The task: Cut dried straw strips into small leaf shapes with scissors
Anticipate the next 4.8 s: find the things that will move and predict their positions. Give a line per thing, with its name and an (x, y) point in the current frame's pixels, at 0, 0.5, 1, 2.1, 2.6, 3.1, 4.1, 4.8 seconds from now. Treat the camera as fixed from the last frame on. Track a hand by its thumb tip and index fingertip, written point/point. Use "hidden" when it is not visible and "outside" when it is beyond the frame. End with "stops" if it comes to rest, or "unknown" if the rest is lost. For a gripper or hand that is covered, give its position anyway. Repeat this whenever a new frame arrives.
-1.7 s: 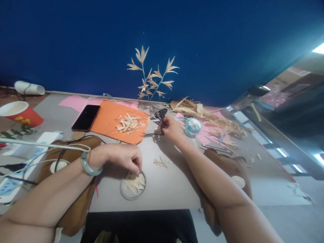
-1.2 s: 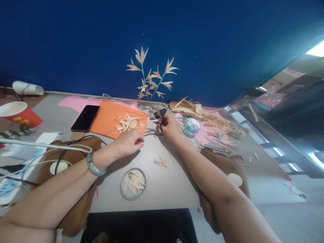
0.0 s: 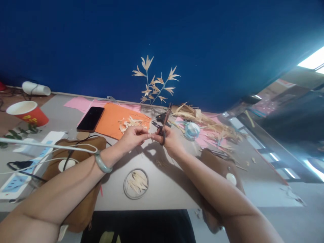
black-handled scissors: (165, 125) (154, 136) (153, 138) (159, 130) (168, 124) (156, 130) (166, 126) (165, 129)
small pale straw piece: (151, 135) (147, 131) (147, 130) (145, 127) (150, 145) (146, 170) hidden hidden
left hand: (153, 135)/(149, 137) (149, 127)/(147, 132) (148, 127)/(146, 132) (148, 127)/(143, 128) (150, 145)/(149, 144) (144, 174)/(148, 171) (153, 134)/(150, 136) (152, 134)/(148, 137)
right hand: (151, 135)/(158, 134) (149, 144)/(157, 145) (148, 147)/(157, 147) (151, 140)/(156, 139) (157, 133)/(161, 132) (158, 131)/(159, 129) (152, 136)/(159, 134) (152, 140)/(158, 136)

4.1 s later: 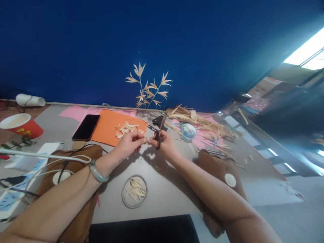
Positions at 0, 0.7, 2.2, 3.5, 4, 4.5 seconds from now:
black-handled scissors: (160, 130) (160, 133) (161, 133) (149, 147) (148, 146) (148, 144)
small pale straw piece: (146, 140) (146, 143) hidden (140, 132) stops
left hand: (148, 139)/(146, 141) (147, 139)/(143, 143) (143, 162)/(140, 162) (143, 133)/(139, 135) (142, 133)/(139, 135) (141, 131)/(137, 131)
right hand: (148, 141)/(155, 138) (147, 145)/(154, 141) (149, 142)/(155, 140) (143, 155)/(151, 154) (142, 155)/(153, 153) (142, 152)/(150, 150)

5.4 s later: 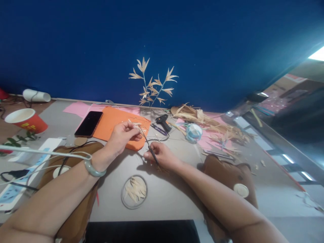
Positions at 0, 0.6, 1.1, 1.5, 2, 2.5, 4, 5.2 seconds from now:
black-handled scissors: (149, 146) (153, 141) (166, 136) (166, 136) (151, 144) (150, 144) (169, 137) (150, 144)
small pale straw piece: (139, 127) (142, 132) (148, 144) (149, 144) (145, 135) (142, 131) (146, 140) (144, 131)
left hand: (142, 129)/(137, 129) (143, 130)/(137, 130) (152, 142)/(147, 140) (152, 143)/(149, 145) (145, 133)/(143, 136) (145, 133)/(142, 136) (151, 140)/(140, 140) (146, 133)/(144, 134)
right hand: (142, 156)/(152, 154) (145, 149)/(155, 150) (149, 145)/(156, 141) (150, 144)/(157, 142) (143, 154)/(153, 151) (144, 154)/(156, 151) (152, 143)/(158, 141) (143, 151)/(151, 153)

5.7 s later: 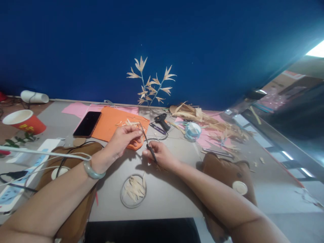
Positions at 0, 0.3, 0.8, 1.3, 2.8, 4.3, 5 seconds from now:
black-handled scissors: (148, 144) (148, 144) (147, 144) (147, 145) (167, 129) (161, 128) (163, 148)
purple thread snips: (157, 128) (157, 128) (157, 128) (157, 128) (157, 128) (157, 128) (144, 179)
small pale straw piece: (141, 129) (140, 129) (138, 127) (138, 127) (135, 183) hidden hidden
left hand: (144, 132)/(141, 135) (144, 132)/(141, 135) (140, 128)/(138, 128) (141, 127)/(137, 130) (133, 179)/(134, 184) (136, 188)/(137, 186) (129, 136)/(126, 139)
right hand: (141, 152)/(150, 153) (141, 151)/(150, 153) (141, 152)/(148, 153) (140, 151)/(149, 153) (159, 130)/(161, 137) (164, 132)/(164, 128) (156, 167)/(158, 159)

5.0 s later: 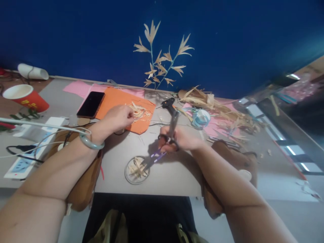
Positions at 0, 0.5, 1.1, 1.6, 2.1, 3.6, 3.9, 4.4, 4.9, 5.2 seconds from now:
black-handled scissors: (171, 132) (145, 162) (155, 133) (169, 118) (176, 118) (155, 128) (155, 128) (173, 119) stops
purple thread snips: (151, 161) (139, 170) stops
pale dried straw strip: hidden hidden hidden (143, 110) (155, 126) (149, 118) (148, 118) (154, 128) (153, 127) (152, 119)
left hand: (134, 119)/(131, 122) (134, 117)/(132, 117) (134, 114)/(136, 114) (144, 113)/(141, 114) (156, 131)/(152, 130) (151, 115)/(148, 118) (151, 114)/(147, 117) (155, 130)/(153, 130) (154, 127)/(151, 129) (156, 125)/(154, 122)
right hand: (163, 150)/(165, 143) (150, 162)/(154, 157) (148, 139)/(159, 138) (155, 126)/(163, 126) (160, 123)/(165, 121) (148, 135)/(156, 138) (148, 134)/(157, 139) (155, 126)/(162, 124) stops

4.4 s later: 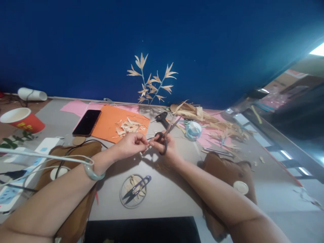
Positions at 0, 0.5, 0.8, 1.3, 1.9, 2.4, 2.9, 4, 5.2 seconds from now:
black-handled scissors: (165, 135) (165, 136) (165, 136) (164, 138) (149, 146) (149, 145) (151, 143) (149, 144) hidden
pale dried straw strip: (148, 144) (147, 143) (146, 135) (148, 142) (138, 126) (138, 125) (138, 126) (144, 138) (150, 144)
left hand: (149, 146)/(147, 146) (148, 143)/(146, 145) (150, 142)/(148, 138) (150, 139)/(145, 141) (145, 130)/(141, 132) (144, 130)/(139, 131) (143, 128)/(139, 131) (146, 136)/(144, 141) (150, 140)/(152, 139)
right hand: (149, 143)/(156, 139) (149, 144)/(155, 140) (149, 143)/(156, 141) (148, 145)/(155, 143) (141, 152)/(150, 153) stops

